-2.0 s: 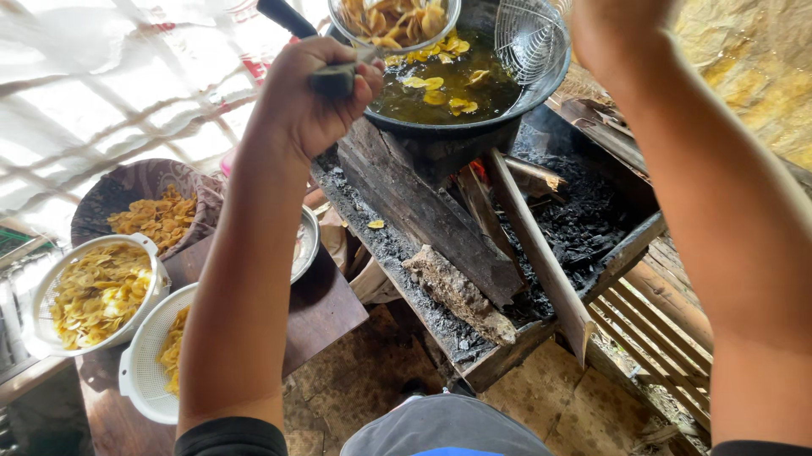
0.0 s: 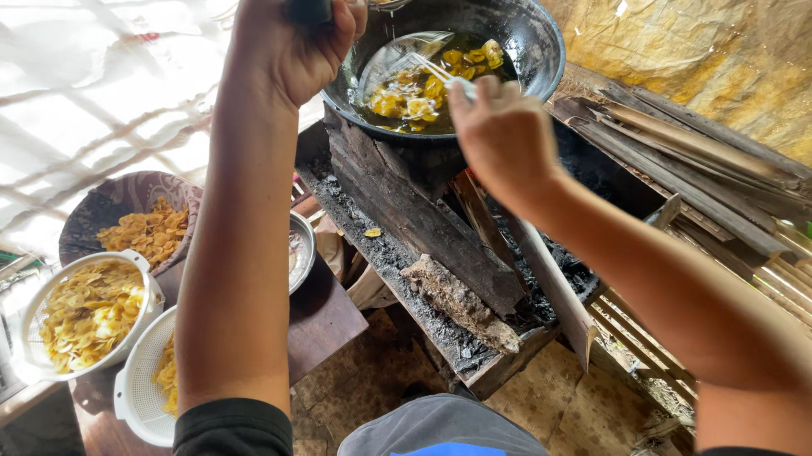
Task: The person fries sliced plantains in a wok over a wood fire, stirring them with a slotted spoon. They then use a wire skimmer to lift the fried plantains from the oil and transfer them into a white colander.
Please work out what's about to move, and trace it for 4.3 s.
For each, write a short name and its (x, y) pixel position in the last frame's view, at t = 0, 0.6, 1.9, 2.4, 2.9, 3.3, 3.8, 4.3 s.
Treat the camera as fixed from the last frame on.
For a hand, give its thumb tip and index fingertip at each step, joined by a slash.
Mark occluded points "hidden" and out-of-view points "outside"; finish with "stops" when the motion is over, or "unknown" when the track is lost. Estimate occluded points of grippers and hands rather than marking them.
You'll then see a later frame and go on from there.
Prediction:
mesh strainer with black handle: (378, 4) outside (358, 1) (354, 29) (426, 43) (426, 43) (391, 22) (379, 16)
wire skimmer with steel handle: (403, 70) (495, 23) (405, 83) (505, 12) (481, 9) (500, 11) (518, 13) (404, 92)
left hand: outside (316, 7)/(328, 19) (311, 22)/(334, 34) (313, 63)/(336, 65) (381, 87)/(402, 96) (376, 89)/(399, 97) (342, 56)/(367, 65) (327, 35)/(353, 49)
right hand: (479, 109)/(468, 78) (583, 59)/(597, 63) (520, 92)/(520, 95) (671, 4)/(680, 18) outside (606, 36)/outside (589, 51)/(597, 52) (506, 106)/(511, 120)

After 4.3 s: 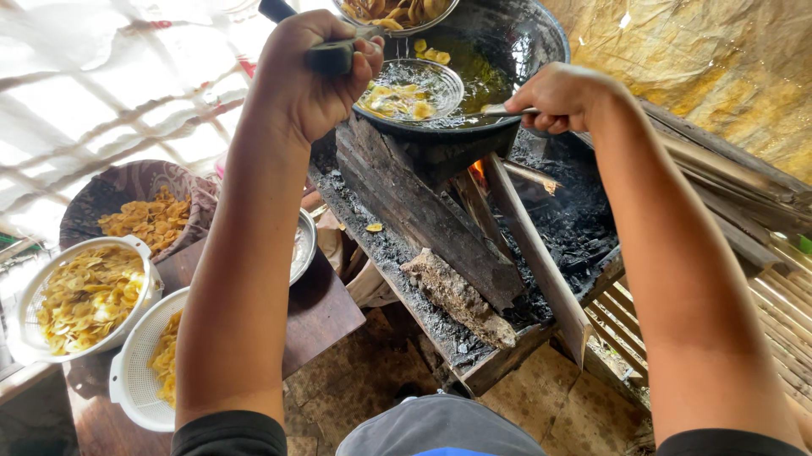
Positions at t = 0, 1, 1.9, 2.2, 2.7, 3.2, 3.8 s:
mesh strainer with black handle: (395, 11) (404, 44) (410, 43) (386, 25) (379, 12) (380, 23) (426, 50)
wire skimmer with steel handle: (412, 89) hidden hidden (509, 43) (398, 78) (514, 29) (482, 21)
left hand: (344, 26)/(367, 42) (353, 87)/(375, 97) (367, 77)/(387, 87) (334, 55)/(357, 65) (323, 24)/(344, 39) (331, 59)/(351, 68) (380, 96)/(399, 108)

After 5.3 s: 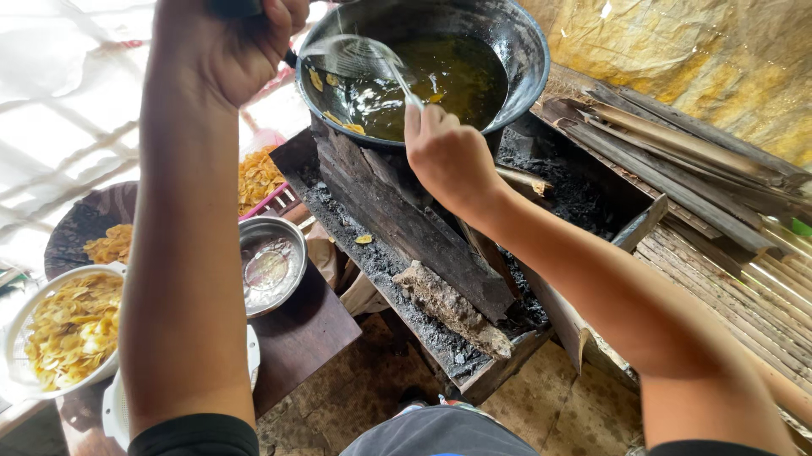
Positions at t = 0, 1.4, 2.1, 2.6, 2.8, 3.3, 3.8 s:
mesh strainer with black handle: hidden outside outside outside outside outside (330, 3)
wire skimmer with steel handle: (354, 61) (437, 69) (413, 65) (447, 35) (506, 23) (443, 100) (399, 63)
left hand: outside (293, 11)/(320, 27) (279, 4)/(310, 19) (274, 9)/(302, 23) (273, 6)/(301, 21) (284, 3)/(311, 15) (275, 15)/(299, 30)
right hand: (423, 125)/(418, 99) (597, 108)/(565, 84) (579, 117)/(577, 98) (597, 61)/(599, 56) (619, 2)/(620, 0) (541, 22)/(552, 40) (525, 78)/(519, 85)

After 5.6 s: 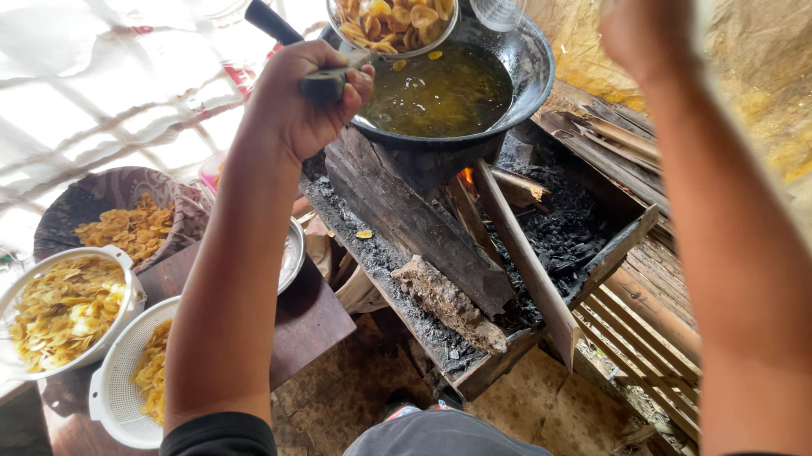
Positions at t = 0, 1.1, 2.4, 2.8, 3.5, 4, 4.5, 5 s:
mesh strainer with black handle: (392, 22) (373, 18) (399, 33) (372, 12) (358, 11) (360, 10) (363, 11) (352, 9)
wire skimmer with steel handle: (497, 10) (437, 62) hidden (421, 44) (412, 67) (392, 62) (453, 62) (524, 41)
left hand: (337, 57)/(360, 68) (319, 22)/(332, 37) (340, 70)/(362, 79) (316, 12)/(326, 23) (295, 4)/(298, 14) (300, 5)/(304, 10) (298, 19)/(321, 34) (287, 21)/(304, 39)
right hand: outside/(611, 14) (568, 85)/(560, 93) (610, 10)/(611, 13) (478, 91)/(482, 101) (535, 104)/(533, 102) (480, 107)/(480, 108) (537, 92)/(541, 98) (600, 65)/(608, 70)

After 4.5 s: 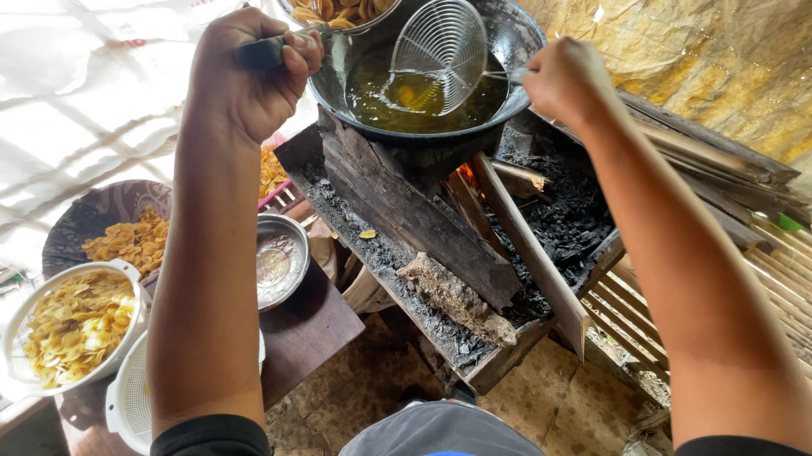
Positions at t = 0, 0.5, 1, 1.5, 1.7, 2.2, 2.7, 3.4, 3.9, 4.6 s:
mesh strainer with black handle: (340, 11) (329, 10) (327, 17) (346, 27) (373, 39) (427, 56) (406, 53) outside outside (350, 8)
wire skimmer with steel handle: (438, 56) (508, 28) (407, 94) (483, 12) outside (470, 10) outside (460, 80) (376, 86) outside
left hand: (276, 25)/(300, 38) (265, 28)/(284, 44) (266, 41)/(291, 53) (298, 69)/(321, 77) (330, 85)/(347, 92) (378, 107)/(397, 116) (356, 113)/(376, 120) (283, 50)/(308, 61) (282, 49)/(307, 60) (296, 88)/(319, 97)
right hand: (524, 79)/(530, 85) (587, 47)/(595, 52) (550, 86)/(547, 98) outside/(662, 2) outside (573, 71)/(571, 36) (607, 93)/(619, 58) (555, 34)/(575, 44) (504, 60)/(501, 77) outside

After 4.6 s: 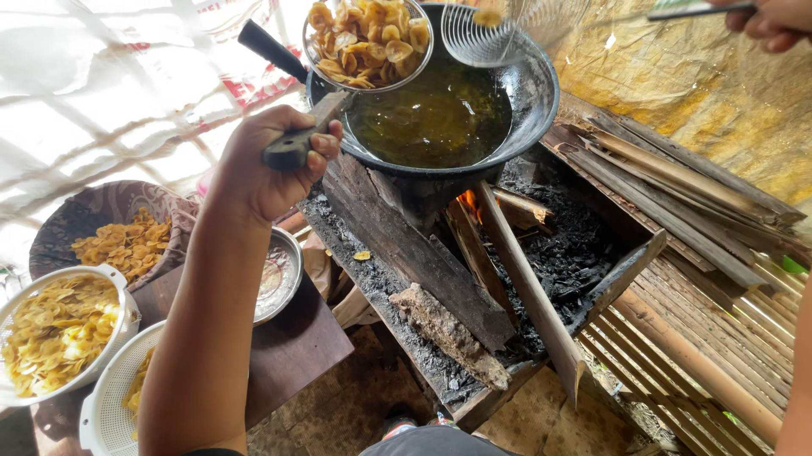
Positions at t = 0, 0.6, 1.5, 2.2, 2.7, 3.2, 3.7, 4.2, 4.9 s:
mesh strainer with black handle: (367, 42) (416, 78) (413, 77) (391, 77) (379, 80) (248, 136) (244, 251) (244, 289) (250, 276)
wire skimmer with steel handle: (507, 25) (524, 31) (555, 41) (553, 71) (581, 66) (519, 83) (512, 103) (471, 111) hidden
left hand: (305, 118)/(328, 126) (350, 167)/(373, 176) (345, 175)/(369, 177) (335, 184)/(361, 175) (347, 175)/(364, 172) (178, 343)/(225, 308) (306, 337)/(299, 330) (308, 352)/(305, 346) (266, 388)/(264, 379)
right hand: (686, 11)/(683, 23) (589, 80)/(587, 44) (583, 212)/(613, 185) (553, 231)/(565, 206) (554, 222)/(555, 194) (541, 246)/(533, 209) (567, 291)/(567, 252) (553, 296)/(548, 250) (542, 194)/(538, 192)

